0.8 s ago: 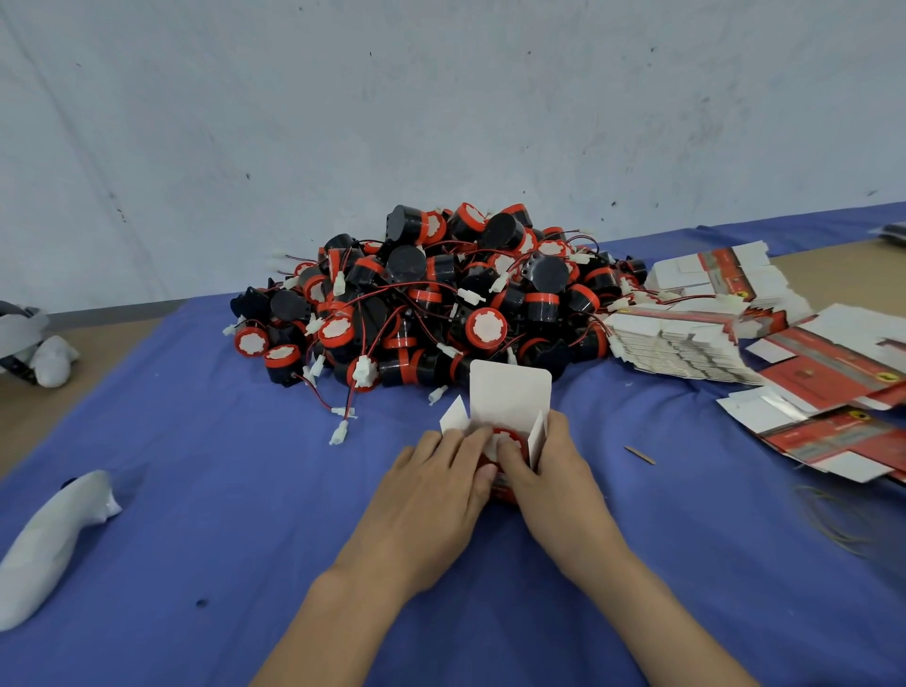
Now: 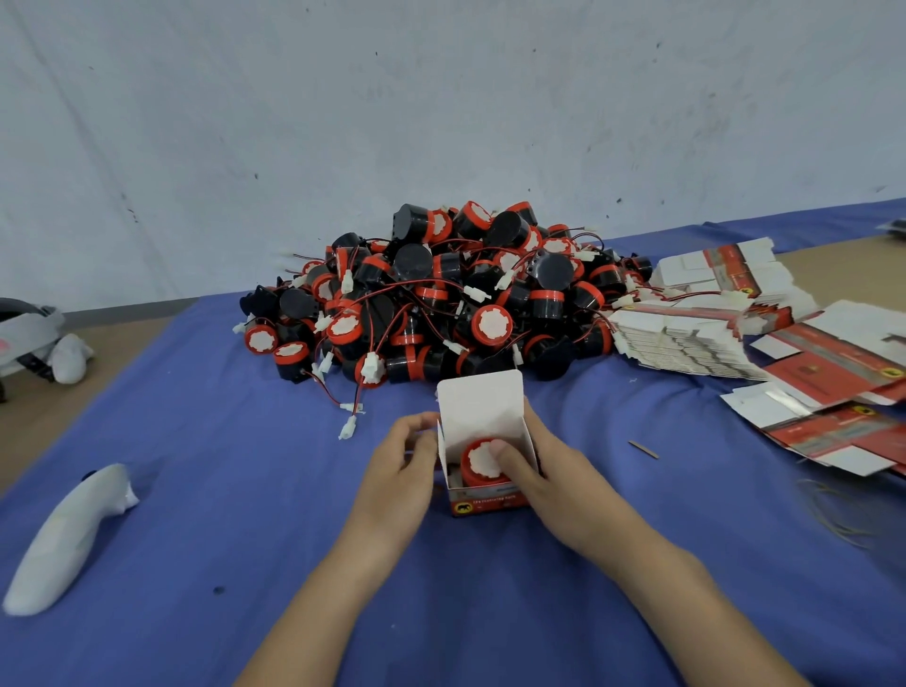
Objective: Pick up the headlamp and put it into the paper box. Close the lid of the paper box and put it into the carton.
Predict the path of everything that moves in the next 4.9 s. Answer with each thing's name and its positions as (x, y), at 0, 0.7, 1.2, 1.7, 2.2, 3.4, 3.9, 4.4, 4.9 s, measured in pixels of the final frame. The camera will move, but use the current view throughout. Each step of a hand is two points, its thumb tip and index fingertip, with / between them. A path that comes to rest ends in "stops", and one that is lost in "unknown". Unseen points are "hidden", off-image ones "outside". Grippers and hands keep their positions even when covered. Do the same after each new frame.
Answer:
left hand: (427, 428)/(451, 417) (463, 439)/(470, 437) (467, 440)/(474, 426) (451, 455)/(485, 445) (495, 494)/(497, 438) (484, 475)/(481, 472) (482, 492)/(485, 479) (481, 496)/(477, 485) (484, 477)/(482, 468)
right hand: (491, 440)/(495, 388) (524, 427)/(490, 442) (514, 445)/(496, 416) (526, 448)/(497, 451) (508, 480)/(490, 452) (521, 472)/(501, 454) (519, 486)/(492, 477) (517, 501)/(495, 486) (511, 477)/(493, 462)

